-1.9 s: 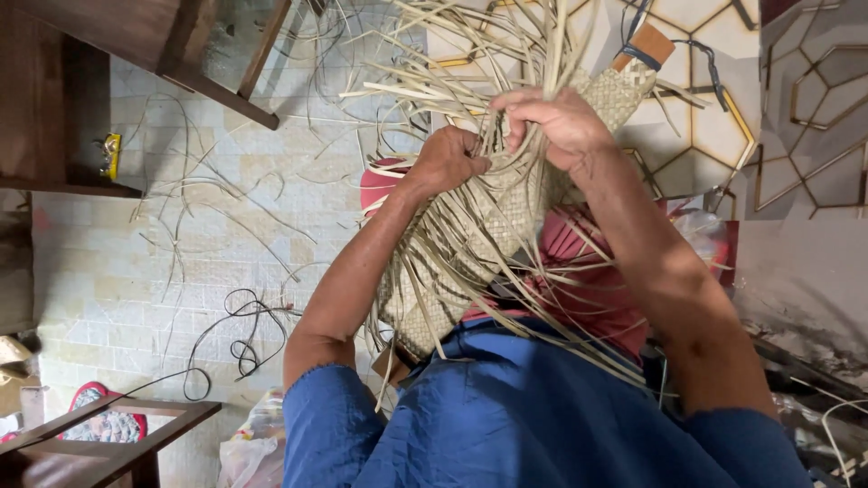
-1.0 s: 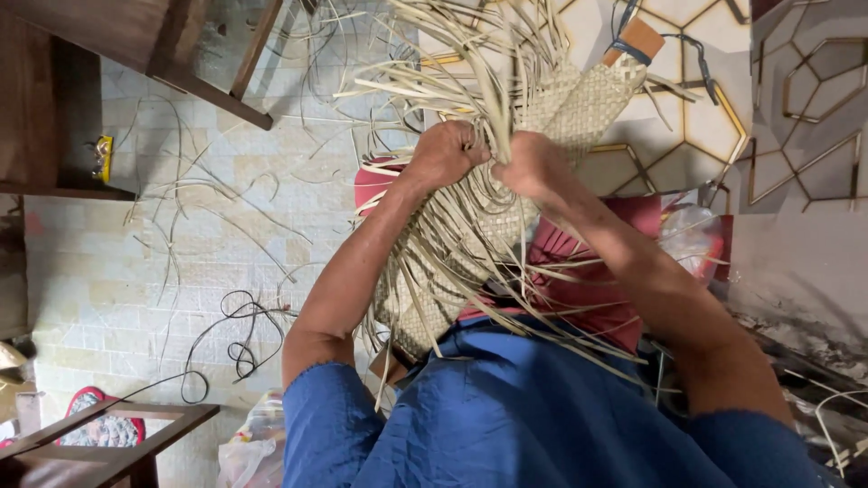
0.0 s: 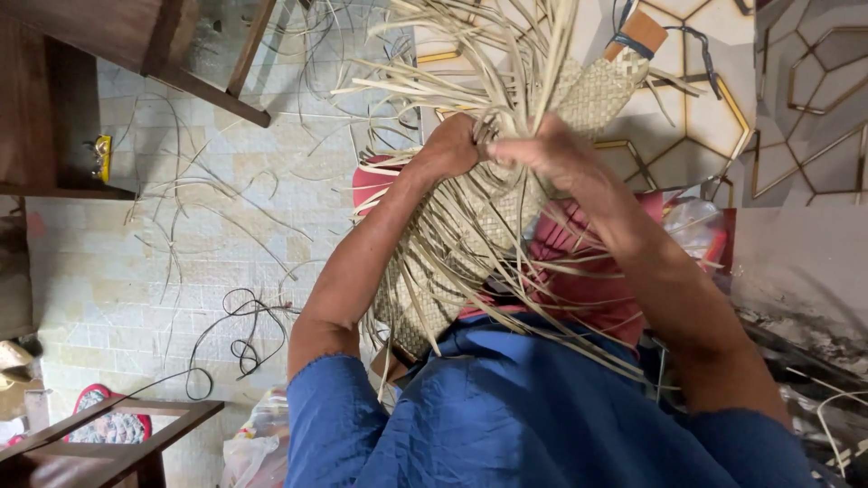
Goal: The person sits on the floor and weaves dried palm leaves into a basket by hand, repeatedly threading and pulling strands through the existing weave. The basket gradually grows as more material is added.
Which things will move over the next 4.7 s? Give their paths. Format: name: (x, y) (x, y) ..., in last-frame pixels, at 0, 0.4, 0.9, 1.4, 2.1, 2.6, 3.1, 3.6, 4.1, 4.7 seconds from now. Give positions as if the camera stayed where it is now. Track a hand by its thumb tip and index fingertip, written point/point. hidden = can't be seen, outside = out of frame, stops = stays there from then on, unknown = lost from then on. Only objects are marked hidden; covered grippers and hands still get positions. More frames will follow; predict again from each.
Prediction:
left hand: (494, 154)/(487, 156) (495, 154)/(491, 153) (494, 154)/(488, 145) (498, 146)/(496, 146) (503, 161)/(496, 157) (514, 148)/(509, 152) (417, 24)/(426, 26) (459, 149)/(458, 156) (392, 176)/(390, 177) (462, 148)/(469, 147)
right hand: (499, 156)/(507, 157) (503, 152)/(513, 153) (507, 118)/(518, 121) (495, 129)/(506, 137) (573, 149)/(604, 132) (507, 208)/(517, 180) (552, 241)/(556, 259) (543, 146)/(540, 141) (533, 130)/(522, 122) (543, 128)/(531, 122)

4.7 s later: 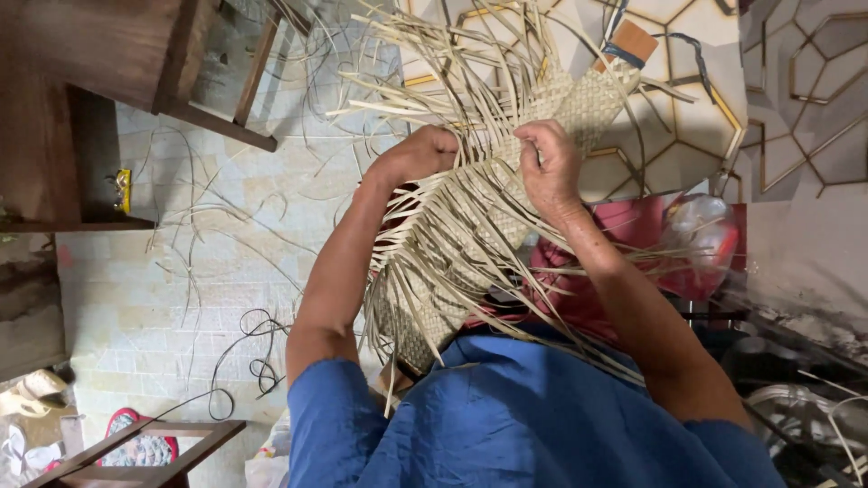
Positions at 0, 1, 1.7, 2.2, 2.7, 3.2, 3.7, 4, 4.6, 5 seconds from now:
left hand: (453, 162)/(460, 160) (398, 158)/(398, 138) (402, 160)/(401, 152) (227, 188)/(191, 199) (483, 163)/(478, 159) (454, 170)/(448, 169) (451, 180)/(456, 180) (438, 177)/(443, 181) (461, 173)/(456, 175) (460, 178)/(449, 175)
right hand: (528, 140)/(515, 135) (493, 158)/(494, 157) (497, 163)/(493, 148) (521, 142)/(511, 121) (529, 141)/(518, 123) (526, 141)/(516, 122) (466, 157)/(464, 162) (457, 137)/(457, 140) (465, 183)/(469, 204) (472, 153)/(457, 150)

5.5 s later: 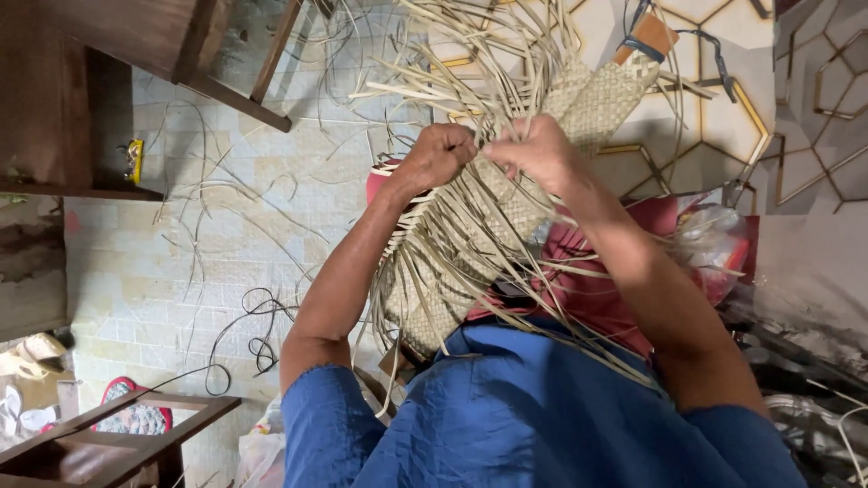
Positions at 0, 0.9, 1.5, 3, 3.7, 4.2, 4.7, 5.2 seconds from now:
left hand: (473, 155)/(466, 166) (481, 159)/(463, 162) (490, 151)/(466, 160) (492, 146)/(476, 161) (496, 155)/(477, 154) (494, 155)/(488, 154) (501, 150)/(501, 152) (509, 148)/(507, 146)
right hand: (483, 154)/(495, 160) (500, 131)/(495, 126) (495, 148)/(507, 166) (498, 166)/(515, 172) (519, 153)/(515, 156) (511, 134)/(509, 133) (505, 142)/(526, 142) (524, 162)/(531, 174)

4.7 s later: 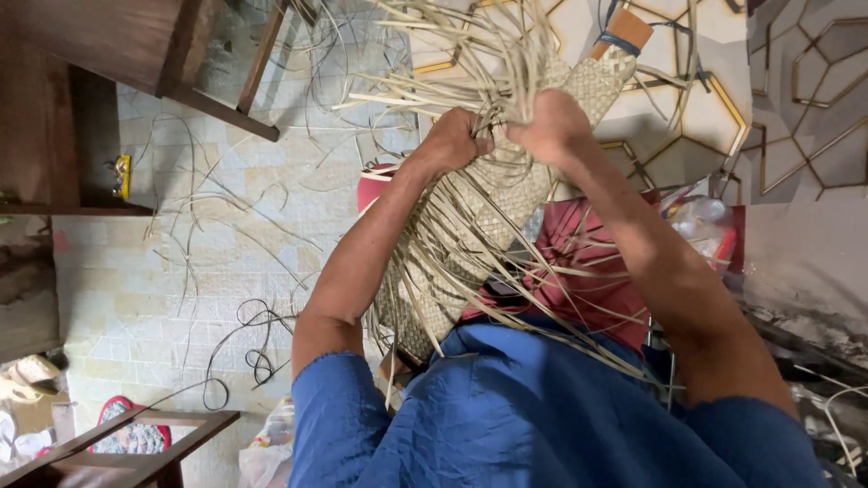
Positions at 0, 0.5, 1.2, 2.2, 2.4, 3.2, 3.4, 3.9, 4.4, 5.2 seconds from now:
left hand: (489, 149)/(489, 152) (497, 148)/(494, 146) (490, 144)/(488, 147) (507, 153)/(502, 145) (509, 155)/(505, 143) (415, 52)/(412, 93) (461, 146)/(458, 162) (394, 176)/(393, 176) (394, 159)/(398, 147) (474, 139)/(485, 146)
right hand: (493, 141)/(513, 141) (512, 161)/(519, 172) (503, 132)/(515, 124) (533, 186)/(564, 138) (513, 187)/(523, 150) (532, 189)/(557, 224) (531, 128)/(525, 117) (509, 137)/(502, 142) (511, 139)/(510, 147) (541, 98)/(533, 83)

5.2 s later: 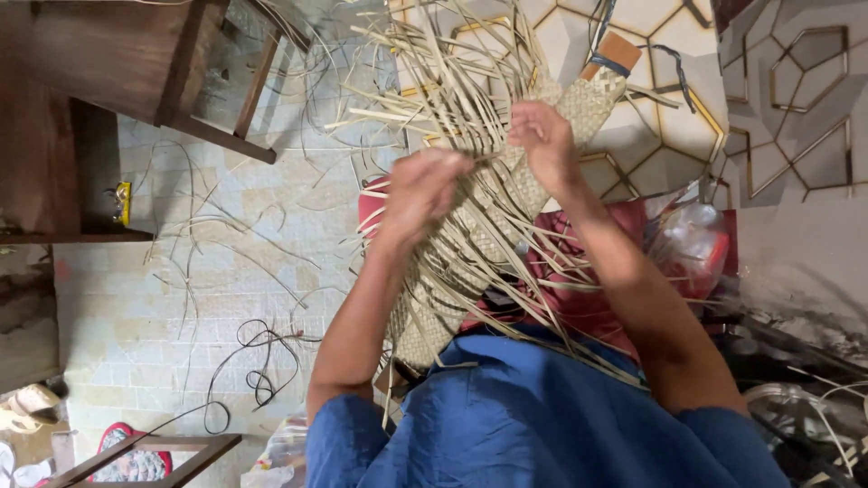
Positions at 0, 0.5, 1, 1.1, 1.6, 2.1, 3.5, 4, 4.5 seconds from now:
partly woven palm leaf basket: (475, 217) (472, 225) (486, 227) (490, 225) (497, 217) (484, 223) (477, 218) stops
left hand: (457, 155)/(468, 162) (162, 291)/(170, 283) (480, 175)/(462, 168) (480, 170)/(465, 169) (467, 169)/(470, 166) (468, 176)/(473, 177) (474, 168)/(471, 168) (475, 162)/(466, 170) (479, 164)/(464, 166)
right hand: (521, 114)/(513, 100) (527, 137)/(514, 119) (546, 158)/(533, 132) (548, 157)/(537, 131) (554, 153)/(547, 131) (478, 145)/(477, 154) (481, 146)/(478, 134) (479, 155)/(489, 161) (482, 157)/(485, 159)

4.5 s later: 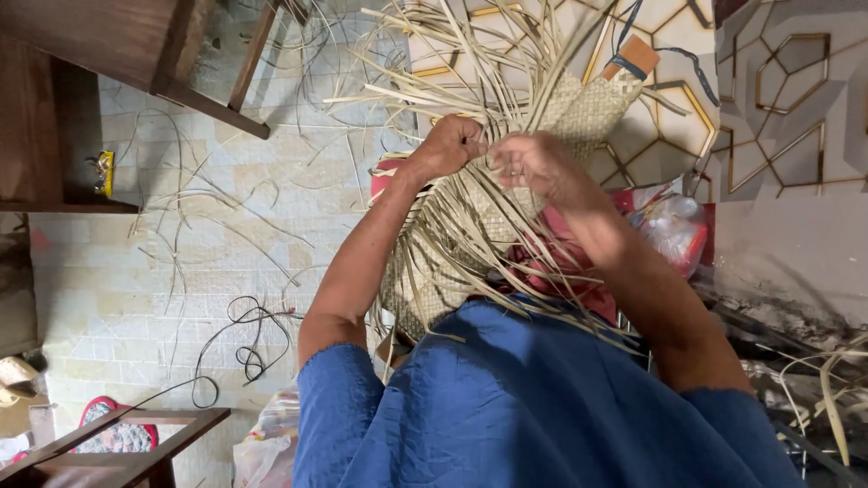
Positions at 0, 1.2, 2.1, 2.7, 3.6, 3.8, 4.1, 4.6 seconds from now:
left hand: (486, 151)/(472, 153) (492, 149)/(476, 153) (489, 148)/(477, 152) (490, 144)/(479, 155) (492, 149)/(484, 147) (493, 143)/(492, 142) stops
right hand: (494, 145)/(496, 148) (504, 162)/(509, 167) (506, 119)/(510, 120) (483, 165)/(503, 163) (511, 116)/(514, 115) (494, 133)/(510, 134) (490, 159)/(520, 147) (518, 140)/(521, 144)

